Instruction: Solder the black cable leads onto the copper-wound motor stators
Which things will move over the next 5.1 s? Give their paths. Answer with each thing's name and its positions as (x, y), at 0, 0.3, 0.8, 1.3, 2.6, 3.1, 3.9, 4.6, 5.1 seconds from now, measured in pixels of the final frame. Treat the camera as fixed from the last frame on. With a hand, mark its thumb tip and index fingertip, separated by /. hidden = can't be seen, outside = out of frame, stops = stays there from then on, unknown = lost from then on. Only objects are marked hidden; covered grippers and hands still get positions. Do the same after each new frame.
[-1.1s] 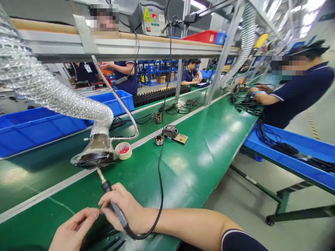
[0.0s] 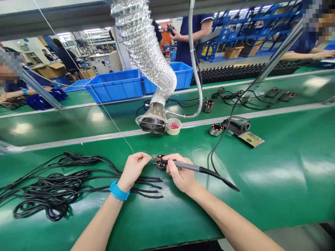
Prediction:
gray soldering iron: (184, 165) (187, 162) (185, 162) (186, 162) (160, 170) (160, 168) (188, 170) stops
thin solder wire: (102, 105) (102, 105) (102, 106) (103, 106) (123, 132) (117, 123) (106, 108) stops
left hand: (152, 156)/(152, 160) (152, 156)/(152, 160) (152, 157)/(151, 160) (152, 156)/(152, 160) (156, 168)/(152, 163) (154, 164)/(150, 165) (153, 161)/(153, 166) stops
right hand: (169, 160)/(163, 161) (173, 157)/(167, 157) (171, 157)/(165, 157) (173, 157)/(166, 157) (157, 169)/(148, 159) (158, 167)/(151, 158) (173, 163)/(167, 167) stops

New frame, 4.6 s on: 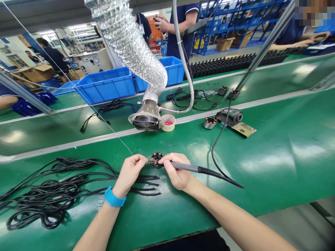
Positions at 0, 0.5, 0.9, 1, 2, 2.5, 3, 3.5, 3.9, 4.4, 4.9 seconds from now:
gray soldering iron: (181, 166) (182, 165) (182, 163) (184, 163) (164, 169) (156, 165) (154, 165) (157, 165) (156, 165) (157, 166) (187, 160)
black power cable: (79, 165) (79, 165) (79, 165) (79, 165) (78, 166) (78, 166) (74, 166) (73, 166) (69, 166) (66, 166) (74, 164)
thin solder wire: (94, 109) (95, 109) (95, 109) (95, 109) (97, 111) (96, 108) (95, 108) (91, 103) (88, 102) (89, 104) (92, 107)
left hand: (148, 159)/(147, 164) (148, 159)/(148, 165) (148, 159)/(148, 164) (148, 159)/(148, 164) (148, 159)/(148, 164) (150, 161)/(149, 160) (148, 162)/(147, 167) (149, 166)/(149, 167) (145, 165)/(146, 167) stops
right hand: (165, 160)/(159, 164) (167, 159)/(161, 163) (167, 158)/(160, 162) (169, 157)/(162, 161) (155, 162)/(149, 156) (152, 164)/(142, 156) (152, 168)/(141, 160) (151, 165)/(142, 158) (153, 163)/(143, 157) (151, 164)/(143, 158) (171, 154)/(165, 157)

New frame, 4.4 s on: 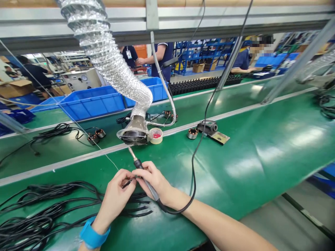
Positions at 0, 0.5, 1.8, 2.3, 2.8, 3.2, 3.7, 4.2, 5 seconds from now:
gray soldering iron: (146, 180) (173, 170) (146, 177) (141, 183) (146, 183) (145, 181) (175, 176) (171, 178) (172, 175)
black power cable: (44, 191) (54, 188) (51, 189) (44, 191) (34, 194) (45, 190) (58, 186) (65, 185) (65, 185)
thin solder wire: (76, 123) (79, 125) (81, 127) (77, 122) (73, 119) (76, 125) (83, 130) stops
right hand: (140, 179)/(132, 173) (158, 166)/(153, 170) (140, 176)/(131, 168) (137, 184)/(126, 176) (144, 182)/(132, 175) (142, 180)/(132, 175) (161, 170)/(154, 180) (157, 174)/(151, 183) (159, 170)/(153, 180)

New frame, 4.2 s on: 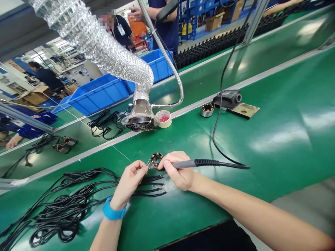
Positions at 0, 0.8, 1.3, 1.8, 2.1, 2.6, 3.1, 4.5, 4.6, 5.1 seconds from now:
gray soldering iron: (181, 165) (181, 161) (185, 161) (186, 164) (185, 165) (186, 165) (187, 166) (187, 163) (200, 156) (207, 117)
copper-wound motor stator: (157, 160) (158, 160) (159, 160) (157, 161) (155, 162) (157, 160) (159, 160) (140, 149) (139, 144) (135, 139)
copper-wound motor stator: (207, 110) (207, 110) (207, 110) (207, 110) (207, 110) (207, 110) (207, 110) (207, 110) (207, 110) (204, 117)
black power cable: (79, 177) (79, 177) (81, 176) (72, 178) (69, 181) (78, 177) (83, 175) (67, 187) (76, 183) (81, 178)
thin solder wire: (84, 123) (85, 124) (85, 123) (65, 109) (66, 111) (85, 129) (83, 130) hidden hidden (47, 128)
left hand: (149, 166)/(146, 172) (149, 165)/(146, 172) (150, 164)/(147, 172) (150, 165)/(148, 171) (149, 164)/(147, 171) (149, 167)/(147, 171) (146, 162)/(144, 167) (133, 141)/(131, 146) (129, 137)/(127, 142) (92, 149)/(94, 152)
right hand: (164, 162)/(159, 171) (166, 158)/(161, 168) (170, 156)/(163, 166) (172, 157)/(164, 165) (170, 157)/(162, 162) (170, 158)/(162, 164) (170, 158)/(162, 164) (176, 153)/(168, 145) (189, 147)/(181, 139) (201, 114)/(198, 107)

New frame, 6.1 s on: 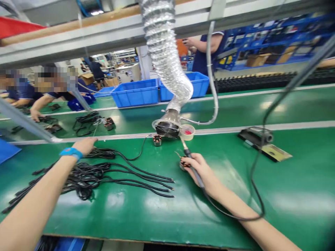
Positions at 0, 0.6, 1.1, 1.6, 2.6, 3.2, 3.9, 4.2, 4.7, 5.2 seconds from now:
gray soldering iron: (193, 167) (185, 165) (180, 163) (178, 165) (180, 165) (181, 165) (182, 163) (182, 163) (179, 157) (177, 161)
copper-wound motor stator: (185, 164) (176, 162) (174, 161) (172, 162) (173, 163) (174, 163) (175, 162) (176, 163) (175, 157) (170, 159)
thin solder wire: (116, 114) (134, 108) (130, 106) (131, 106) (137, 113) (136, 115) (134, 115) (136, 110) (129, 106) (126, 107)
right hand: (189, 167)/(183, 161) (175, 169)/(175, 157) (174, 165)/(170, 157) (171, 166)/(169, 158) (174, 169)/(170, 159) (173, 169)/(171, 158) (174, 168)/(172, 158) (175, 168)/(172, 158) (170, 154)/(167, 149) (167, 158)/(166, 152)

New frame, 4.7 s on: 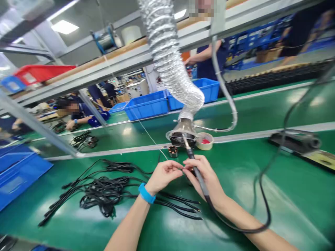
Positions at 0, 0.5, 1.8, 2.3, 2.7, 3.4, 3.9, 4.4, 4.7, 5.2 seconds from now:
gray soldering iron: (197, 172) (195, 176) (219, 180) (215, 180) (219, 179) (209, 180) (190, 176) (193, 175) (222, 182) (218, 185)
copper-wound motor stator: (192, 172) (187, 174) (197, 176) (196, 177) (197, 177) (194, 176) (195, 176) stops
thin solder wire: (140, 122) (137, 122) (146, 127) (146, 126) (146, 126) (146, 127) (147, 127) (147, 125) (147, 127) (148, 128)
left hand: (183, 172)/(183, 170) (182, 177)/(182, 178) (182, 170)/(179, 173) (182, 169)/(179, 173) (182, 169)/(179, 173) (183, 170)/(180, 174) (185, 172)/(183, 175) (182, 172)/(178, 175) (182, 173)/(179, 177) (182, 174)/(178, 178)
right hand: (186, 169)/(183, 163) (184, 173)/(182, 166) (204, 170)/(197, 172) (201, 171)/(194, 175) (204, 169)/(197, 173) (196, 170)/(189, 169) (187, 177)/(177, 168) (189, 173)/(181, 166) (205, 171)/(199, 175) (203, 175)/(196, 180)

